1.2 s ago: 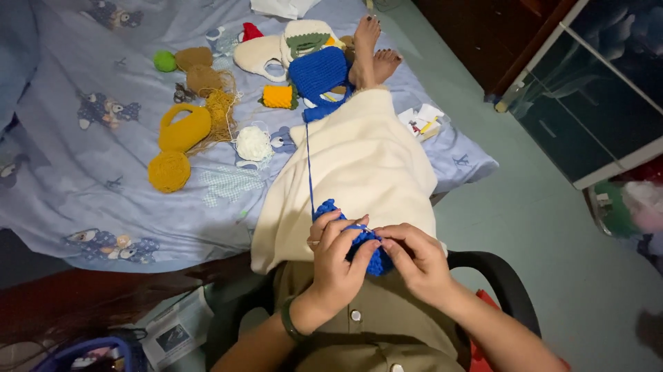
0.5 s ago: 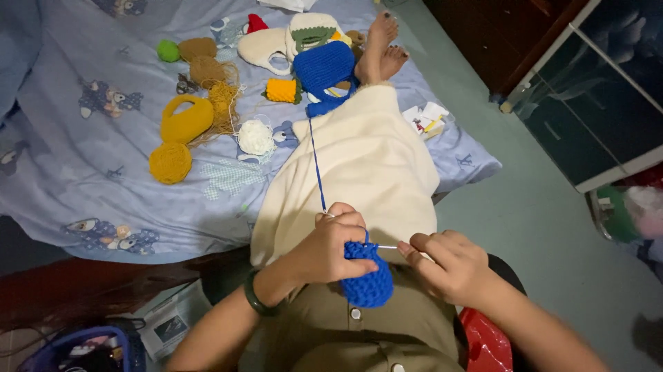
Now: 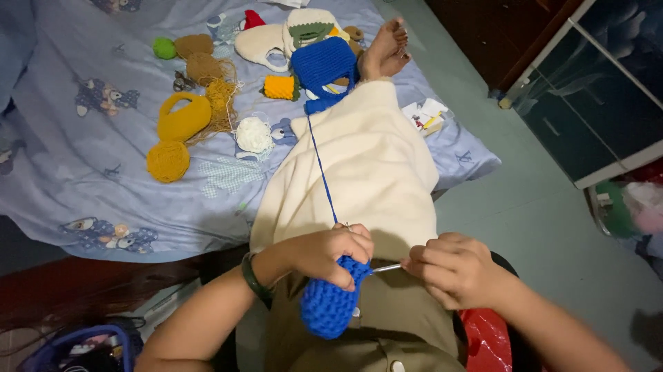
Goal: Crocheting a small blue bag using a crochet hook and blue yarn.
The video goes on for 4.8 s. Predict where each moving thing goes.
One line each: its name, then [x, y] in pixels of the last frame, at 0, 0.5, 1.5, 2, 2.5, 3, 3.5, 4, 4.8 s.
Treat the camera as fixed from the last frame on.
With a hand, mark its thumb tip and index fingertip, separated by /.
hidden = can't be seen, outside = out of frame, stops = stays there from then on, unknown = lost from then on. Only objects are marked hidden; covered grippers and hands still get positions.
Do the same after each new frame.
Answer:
small unfinished blue crochet bag: [333, 298] [382, 267] [372, 270] [360, 267] [361, 202] [364, 232] [368, 242] [368, 245] [364, 220]
pink-handled crochet hook: [400, 266] [392, 248] [378, 261] [379, 255] [382, 248] [384, 243] [386, 238] [381, 242] [372, 229]
left hand: [349, 289]/[345, 275] [382, 267]/[355, 257] [355, 279]/[351, 276] [358, 267]/[355, 266] [364, 230]/[356, 229] [360, 237]/[362, 229] [359, 243]/[360, 243] [362, 256]/[348, 257] [366, 240]/[360, 199]
right hand: [420, 272]/[405, 267] [403, 250]/[380, 240] [403, 262]/[377, 259] [404, 256]/[379, 254] [395, 236]/[382, 222] [402, 235]/[382, 223] [395, 240]/[377, 230] [397, 250]/[365, 234] [377, 234]/[371, 215]

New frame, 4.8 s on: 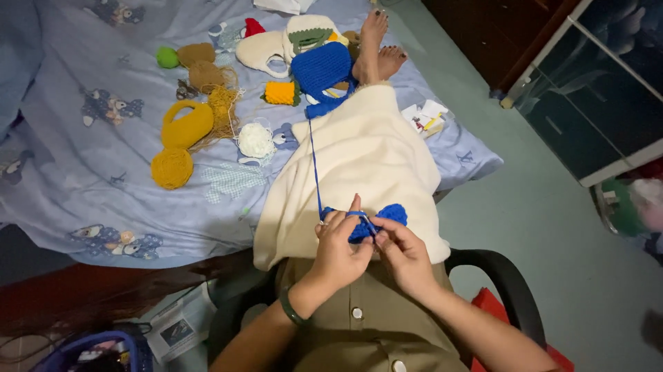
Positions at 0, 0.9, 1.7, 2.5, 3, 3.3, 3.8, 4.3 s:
small unfinished blue crochet bag: [367, 224] [380, 261] [333, 293] [374, 249] [371, 251] [353, 244] [350, 227] [356, 228]
pink-handled crochet hook: [375, 232] [395, 247] [394, 261] [372, 227] [368, 224] [358, 227] [376, 243] [405, 255]
left hand: [369, 244]/[362, 203] [378, 250]/[377, 250] [348, 285]/[329, 253] [375, 269]/[348, 250] [354, 239]/[335, 255] [345, 240]/[327, 255] [356, 251]/[346, 250] [358, 258]/[347, 262]
right hand: [380, 238]/[373, 219] [398, 254]/[402, 237] [402, 266]/[403, 264] [382, 223]/[380, 228] [429, 214]/[429, 195] [362, 271]/[368, 256] [373, 255]/[378, 251] [362, 264]/[361, 253]

